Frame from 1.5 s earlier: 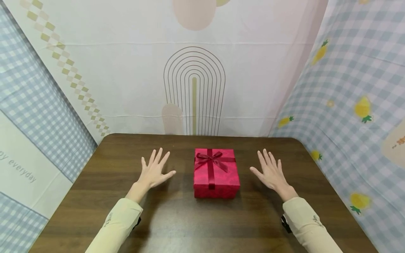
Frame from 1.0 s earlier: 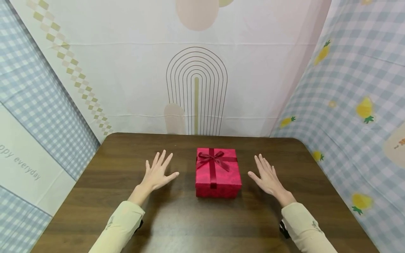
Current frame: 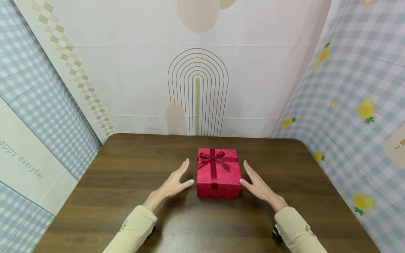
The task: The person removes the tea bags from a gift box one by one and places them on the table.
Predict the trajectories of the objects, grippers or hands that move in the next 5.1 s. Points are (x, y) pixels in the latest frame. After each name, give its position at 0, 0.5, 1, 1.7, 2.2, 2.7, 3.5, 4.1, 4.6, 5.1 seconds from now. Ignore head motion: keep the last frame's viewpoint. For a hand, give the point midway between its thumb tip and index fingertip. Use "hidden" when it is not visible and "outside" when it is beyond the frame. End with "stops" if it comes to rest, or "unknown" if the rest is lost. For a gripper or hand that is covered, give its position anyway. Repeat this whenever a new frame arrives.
red gift box lid with ribbon bow: (218, 167) (219, 167) (219, 168) (219, 166) (218, 162) (202, 158) (162, 163) (155, 170) (155, 177) (156, 180)
right hand: (243, 171) (238, 174) (237, 175) (238, 172) (237, 168) (222, 165) (183, 170) (174, 176) (174, 184) (175, 188)

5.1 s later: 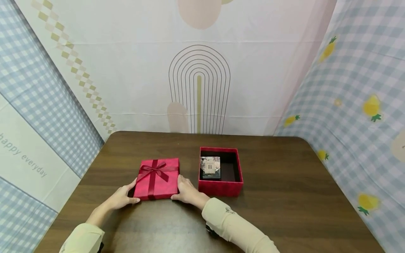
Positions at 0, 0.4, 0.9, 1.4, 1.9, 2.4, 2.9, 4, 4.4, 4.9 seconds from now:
beige floral tea bag packet: (210, 167) (210, 167) (210, 167) (210, 167) (210, 167) (210, 167) (210, 165) (216, 157) (232, 153) (253, 150)
left hand: (141, 189) (141, 183) (162, 174) (187, 171) (205, 170) stops
right hand: (177, 186) (175, 183) (183, 164) (216, 156) (218, 163) (216, 164) (215, 163) (221, 158) (239, 154) (260, 152)

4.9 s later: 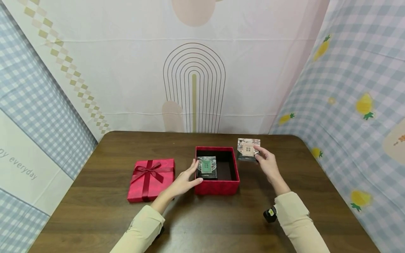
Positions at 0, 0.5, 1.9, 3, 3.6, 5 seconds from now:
beige floral tea bag packet: (249, 150) (250, 158) (247, 164) stops
right hand: (256, 151) (257, 158) (255, 164) (244, 151) (223, 150) (211, 166)

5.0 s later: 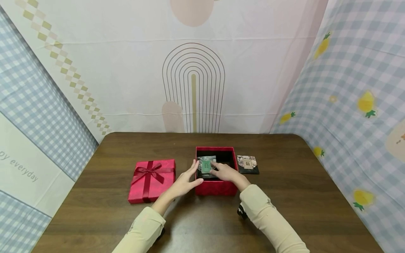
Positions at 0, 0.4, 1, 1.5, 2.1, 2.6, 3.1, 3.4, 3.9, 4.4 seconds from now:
green tea bag packet: (206, 167) (206, 165) (205, 162) (208, 156) (225, 152) (249, 146) (266, 153) (269, 157) (269, 163) (270, 164)
right hand: (211, 166) (211, 163) (210, 162) (216, 157) (234, 154) (259, 149) (276, 156) (280, 159) (280, 164) (280, 166)

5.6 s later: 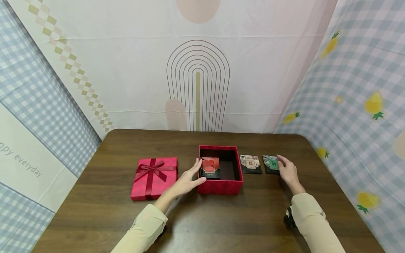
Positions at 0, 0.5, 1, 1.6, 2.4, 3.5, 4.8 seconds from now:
right hand: (280, 158) (262, 153) (241, 151) (222, 153) (216, 164) stops

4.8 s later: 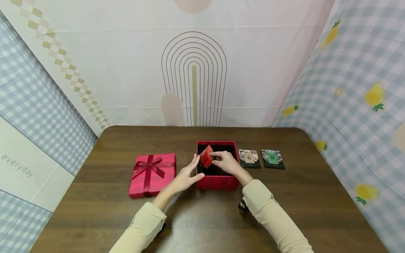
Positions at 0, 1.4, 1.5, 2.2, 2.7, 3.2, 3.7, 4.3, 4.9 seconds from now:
red tea bag packet: (206, 158) (246, 139) (249, 140) (272, 148) (291, 153) (294, 157) (297, 161) (294, 160) (288, 158)
right hand: (212, 158) (255, 139) (259, 140) (280, 148) (298, 156) unknown

